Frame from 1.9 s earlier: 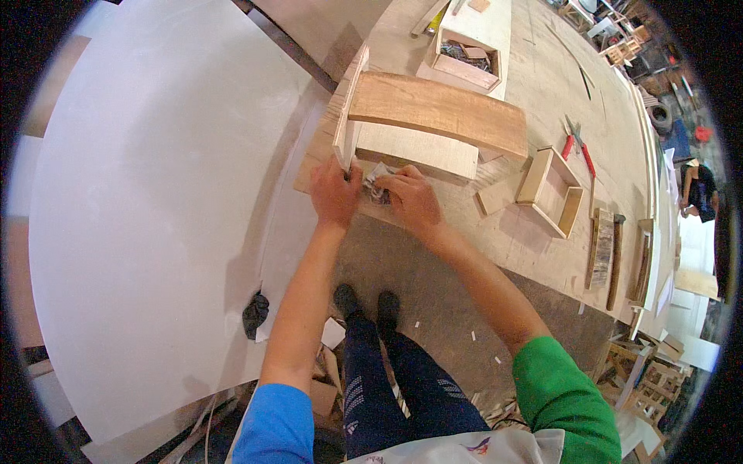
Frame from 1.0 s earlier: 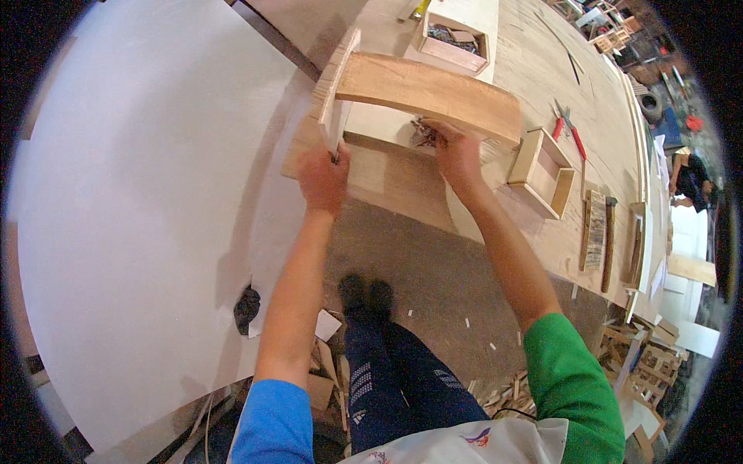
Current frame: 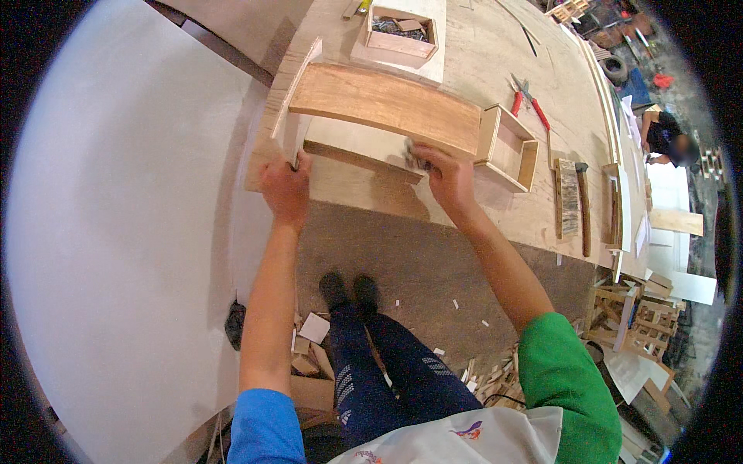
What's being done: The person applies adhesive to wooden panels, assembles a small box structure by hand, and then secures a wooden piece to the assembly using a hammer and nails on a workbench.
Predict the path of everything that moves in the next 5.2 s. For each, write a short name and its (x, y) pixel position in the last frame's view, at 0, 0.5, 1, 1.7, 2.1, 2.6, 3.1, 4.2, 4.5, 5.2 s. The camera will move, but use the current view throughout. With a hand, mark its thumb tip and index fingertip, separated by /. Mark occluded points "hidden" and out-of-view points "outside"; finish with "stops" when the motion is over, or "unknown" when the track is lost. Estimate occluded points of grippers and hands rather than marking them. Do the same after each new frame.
wooden assembly of panel and two slats: (358, 114) (361, 119) (359, 119) (366, 124) (365, 125) (370, 108) (386, 83) (423, 58) (379, 123) (388, 136)
brown patterned rag: (417, 157) (415, 163) (399, 171) (403, 190) (408, 165) (413, 170) (430, 185) (461, 223) (420, 196) (429, 137)
left hand: (302, 152)/(291, 168) (305, 152)/(293, 166) (301, 171)/(280, 166) (356, 166)/(357, 143) (351, 181)/(347, 168) (332, 160)/(338, 153) (298, 132)/(350, 107) (269, 57)/(354, 58) (325, 71)/(344, 100) (382, 111)/(372, 121)
right hand: (425, 169)/(411, 156) (425, 178)/(421, 168) (420, 170)/(400, 147) (414, 192)/(399, 180) (393, 182)/(409, 142) (393, 182)/(403, 153) (400, 195)/(410, 161) (446, 223)/(437, 182) (412, 196)/(399, 173) (426, 135)/(423, 137)

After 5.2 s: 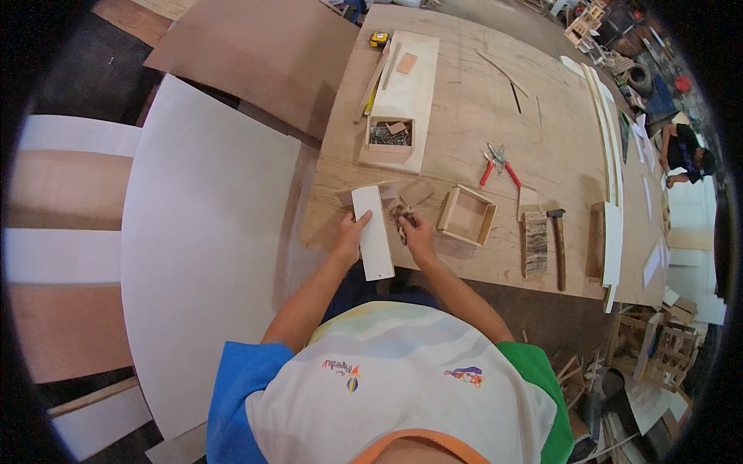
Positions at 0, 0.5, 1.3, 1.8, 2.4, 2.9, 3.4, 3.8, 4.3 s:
brown patterned rag: (403, 218) (396, 210) (399, 241) (396, 267) (396, 266) (388, 243) (377, 199) (403, 220) (408, 279)
right hand: (400, 218)/(400, 217) (399, 210)/(395, 214) (402, 244)/(399, 242) (403, 272)/(399, 270) (404, 261)/(401, 262) (392, 244)/(390, 243) (382, 206)/(376, 200) (407, 222)/(400, 215) (415, 271)/(403, 263)

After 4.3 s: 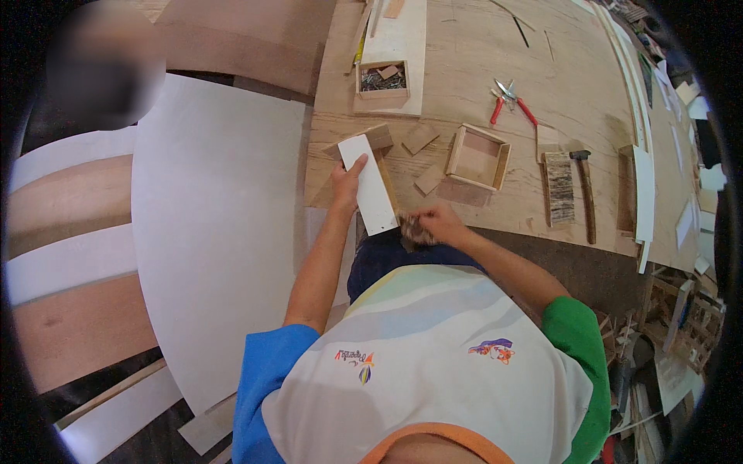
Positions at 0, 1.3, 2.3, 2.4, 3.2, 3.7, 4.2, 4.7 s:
brown patterned rag: (414, 231) (407, 177) (404, 239) (407, 234) (386, 249) (355, 245) (356, 249) (350, 210)
left hand: (366, 157)/(361, 158) (335, 165)/(341, 166) (374, 201)/(375, 200) (375, 205)/(377, 207) (379, 204)/(381, 210) (380, 206)/(382, 214) (366, 225)/(371, 227) (343, 197)/(347, 193)
right hand: (422, 221)/(408, 213) (412, 168)/(414, 160) (409, 245)/(412, 240) (411, 243)/(413, 238) (404, 252)/(410, 245) (367, 252)/(374, 247) (364, 248)/(368, 247) (397, 217)/(406, 216)

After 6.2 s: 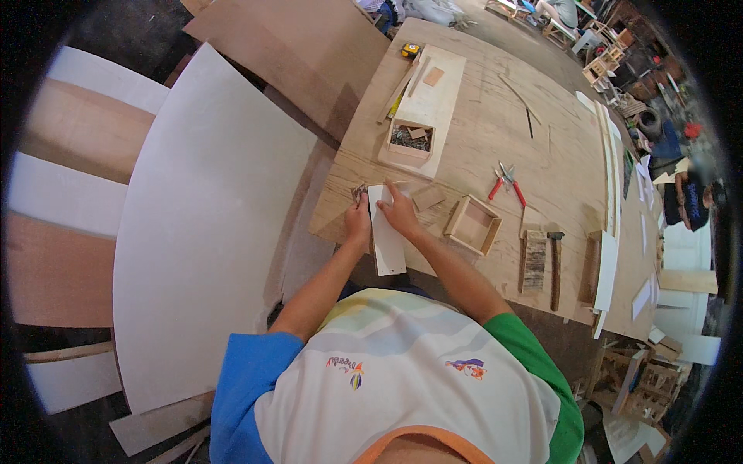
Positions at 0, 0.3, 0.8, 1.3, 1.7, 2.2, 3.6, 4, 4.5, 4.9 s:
brown patterned rag: (359, 195) (357, 197) (358, 196) (363, 199) (369, 251) (374, 243) (372, 224) (390, 273) (386, 260) (378, 278)
left hand: (365, 195)/(370, 204) (361, 199)/(370, 209) (363, 198)/(371, 207) (365, 198)/(375, 204) (368, 243)/(372, 243) (377, 240)/(379, 243) (369, 219)/(374, 224) (390, 265)/(392, 277) (391, 262)/(393, 270) (380, 279)/(385, 286)

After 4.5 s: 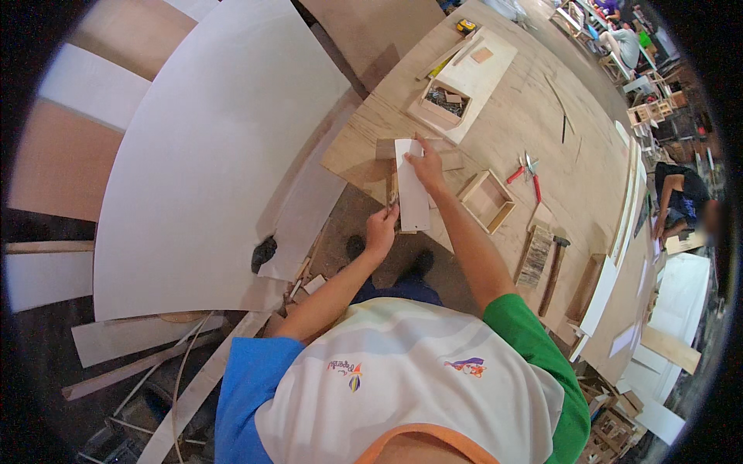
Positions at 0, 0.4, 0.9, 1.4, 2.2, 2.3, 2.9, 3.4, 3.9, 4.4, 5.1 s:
brown patterned rag: (392, 206) (379, 222) (406, 255) (395, 202) (390, 200) (388, 200) (366, 184) (455, 177) (402, 193) (423, 177) (443, 173)
left hand: (397, 208)/(396, 219) (381, 224)/(383, 233) (395, 243)/(406, 243) (395, 181)/(409, 181) (379, 184)/(395, 186) (378, 183)/(394, 185) (352, 177)/(363, 174) (385, 176)/(387, 177) (380, 197)/(390, 195) (379, 194)/(395, 195) (398, 183)/(406, 186)
right hand: (406, 155)/(418, 134) (402, 155)/(415, 134) (403, 158)/(412, 137) (405, 155)/(413, 138) (411, 155)/(418, 138) (413, 154)/(418, 138) (424, 162)/(436, 141) (454, 174)/(463, 159) (415, 204)/(403, 199) (425, 209)/(413, 204) (451, 170)/(448, 165)

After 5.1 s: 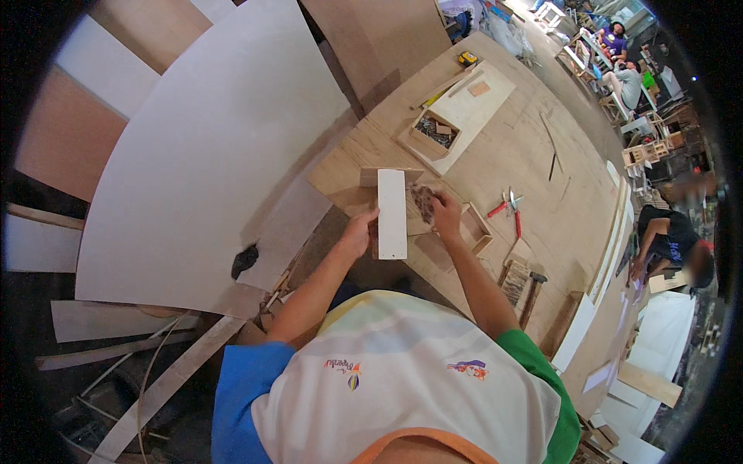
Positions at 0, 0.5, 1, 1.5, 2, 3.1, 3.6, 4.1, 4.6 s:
wooden assembly of panel and two slats: (391, 209) (389, 209) (391, 210) (390, 210) (393, 194) (373, 184) stops
brown patterned rag: (424, 202) (434, 250) (430, 253) (420, 258) (413, 297) (422, 274) (397, 175) (397, 173) (398, 187)
left hand: (377, 209)/(386, 212) (379, 177)/(385, 179) (381, 217)/(388, 220) (361, 183)/(353, 174) (371, 164)/(368, 170) (349, 182)/(346, 166) (344, 206)/(355, 183) stops
right hand: (431, 200)/(430, 195) (445, 248)/(442, 245) (442, 247)/(439, 247) (428, 247)/(425, 249) (426, 289)/(424, 292) (430, 266)/(432, 267) (399, 189)/(394, 178) (403, 185)/(395, 173) (401, 201)/(388, 189)

